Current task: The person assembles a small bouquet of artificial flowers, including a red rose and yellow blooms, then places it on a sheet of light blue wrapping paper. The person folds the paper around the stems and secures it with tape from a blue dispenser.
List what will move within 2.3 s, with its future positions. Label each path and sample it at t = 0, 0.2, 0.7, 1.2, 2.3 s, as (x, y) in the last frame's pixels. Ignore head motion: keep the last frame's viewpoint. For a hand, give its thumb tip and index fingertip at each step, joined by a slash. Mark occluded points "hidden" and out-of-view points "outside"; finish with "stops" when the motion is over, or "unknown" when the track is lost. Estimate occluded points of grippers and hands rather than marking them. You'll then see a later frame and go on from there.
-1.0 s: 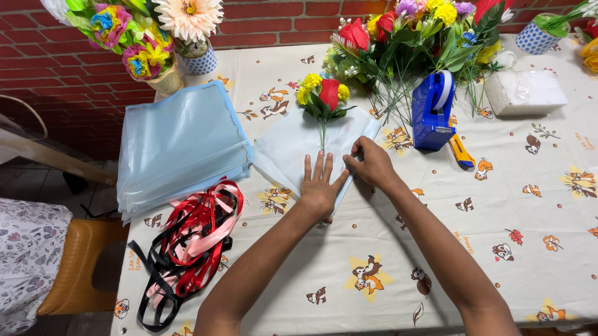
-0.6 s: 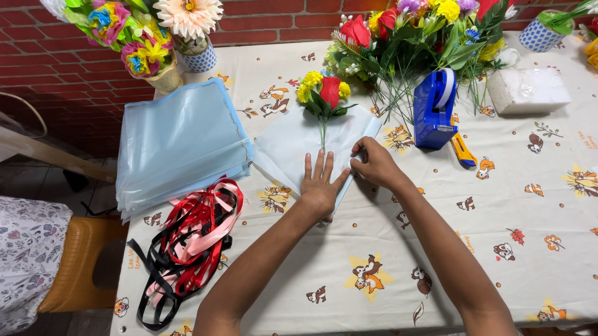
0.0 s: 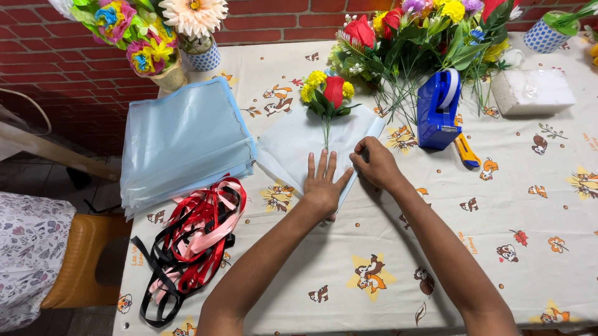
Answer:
left hand: (336, 220)/(350, 169) (335, 221)/(350, 170) (335, 220)/(351, 170) (334, 221)/(350, 170) (331, 221)/(329, 212)

